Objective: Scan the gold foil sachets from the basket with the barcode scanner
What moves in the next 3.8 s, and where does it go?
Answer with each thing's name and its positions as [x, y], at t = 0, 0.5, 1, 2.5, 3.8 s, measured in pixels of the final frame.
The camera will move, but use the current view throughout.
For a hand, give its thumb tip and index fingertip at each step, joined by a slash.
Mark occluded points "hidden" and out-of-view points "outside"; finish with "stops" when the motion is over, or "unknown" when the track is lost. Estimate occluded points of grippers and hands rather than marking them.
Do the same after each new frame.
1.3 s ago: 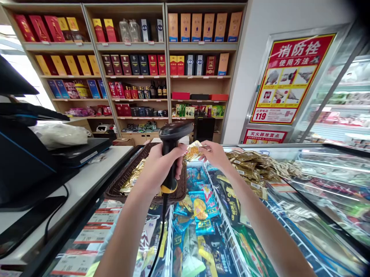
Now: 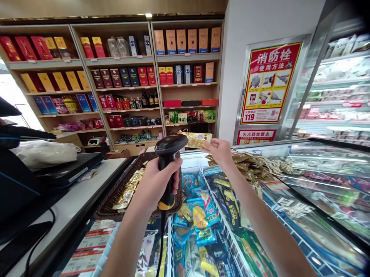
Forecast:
black and yellow barcode scanner: [169, 163] [169, 164] [164, 163] [155, 161] [174, 167]
gold foil sachet: [195, 140] [196, 140] [229, 150] hidden hidden
left hand: [184, 160]/[178, 170] [184, 161]/[178, 172] [179, 156]/[174, 167] [174, 158]/[165, 164] [190, 163]/[183, 172]
right hand: [201, 142]/[204, 144] [201, 142]/[202, 143] [236, 145]/[238, 145] unknown

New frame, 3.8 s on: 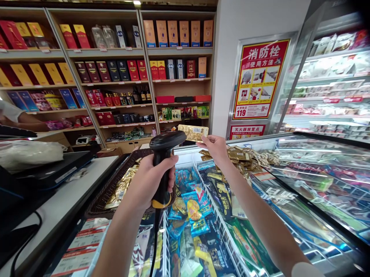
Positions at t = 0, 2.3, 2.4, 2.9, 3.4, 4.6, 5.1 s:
black and yellow barcode scanner: [165, 162] [145, 160] [150, 160] [155, 157] [175, 161] stops
gold foil sachet: hidden hidden [170, 176] [199, 128] [202, 141] [198, 140] hidden
left hand: [180, 157]/[174, 167] [167, 159]/[160, 164] [172, 160]/[165, 167] [174, 153]/[166, 161] [191, 156]/[183, 164] [187, 155]/[180, 162] [190, 157]/[182, 165]

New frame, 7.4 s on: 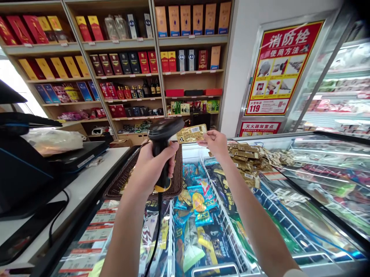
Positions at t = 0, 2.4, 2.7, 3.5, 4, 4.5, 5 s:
black and yellow barcode scanner: [164, 147] [156, 147] [155, 148] [146, 149] [155, 149] [166, 151] [168, 154]
gold foil sachet: hidden hidden hidden hidden [184, 138] [202, 124] [203, 123]
left hand: [181, 145]/[173, 152] [172, 144]/[168, 150] [173, 145]/[168, 152] [165, 145]/[162, 153] [172, 144]/[165, 154] [182, 146]/[175, 158] [184, 148]/[176, 163]
right hand: [202, 133]/[204, 135] [165, 167]/[164, 166] unknown

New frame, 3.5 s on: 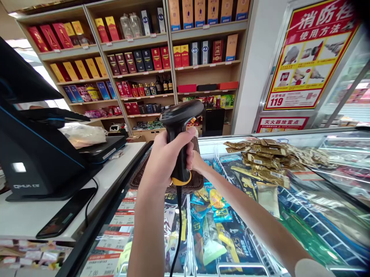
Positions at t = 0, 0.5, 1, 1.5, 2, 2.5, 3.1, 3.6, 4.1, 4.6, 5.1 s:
black and yellow barcode scanner: [180, 135] [187, 135] [197, 139] [198, 142] [199, 141] [198, 138] [186, 132] [187, 131] [184, 132] [177, 133] [181, 133]
gold foil sachet: hidden [205, 130] [225, 115] [226, 114] [226, 115] [271, 131] hidden hidden hidden hidden hidden
gold foil sachet: hidden hidden hidden hidden hidden hidden hidden hidden hidden [190, 165] [216, 118]
left hand: [201, 131]/[195, 139] [205, 130]/[197, 142] [214, 134]/[206, 146] [216, 136]/[206, 152] [219, 135]/[208, 148] [216, 135]/[205, 146] [203, 130]/[195, 138] [205, 129]/[197, 136] [201, 130]/[194, 136] [198, 130]/[188, 139] [200, 129]/[189, 139]

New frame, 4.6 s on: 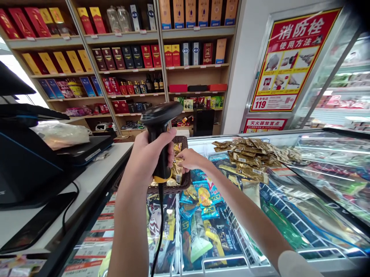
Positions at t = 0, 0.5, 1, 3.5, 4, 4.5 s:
black and yellow barcode scanner: [160, 135] [164, 134] [182, 141] [170, 138] [174, 138] [184, 142]
gold foil sachet: [178, 165] [203, 120] [213, 115] hidden hidden hidden
gold foil sachet: hidden hidden hidden [179, 150] [204, 124] [215, 114]
left hand: [181, 131]/[171, 140] [183, 130]/[173, 140] [199, 135]/[191, 146] [188, 134]/[180, 144] [192, 134]/[184, 144] [200, 137]/[191, 149]
right hand: [177, 166]/[178, 166] [215, 120]/[214, 124] [224, 117]/[223, 120] [173, 162]/[173, 156] [212, 124]/[216, 126] [226, 116]/[229, 119]

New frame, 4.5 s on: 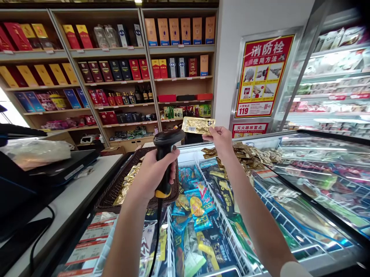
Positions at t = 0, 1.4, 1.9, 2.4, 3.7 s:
black and yellow barcode scanner: [166, 156] [165, 156] [156, 151] [158, 156] [169, 156]
left hand: [181, 151]/[173, 163] [182, 152]/[173, 162] [173, 150]/[167, 157] [176, 152]/[168, 164] [184, 153]/[176, 165]

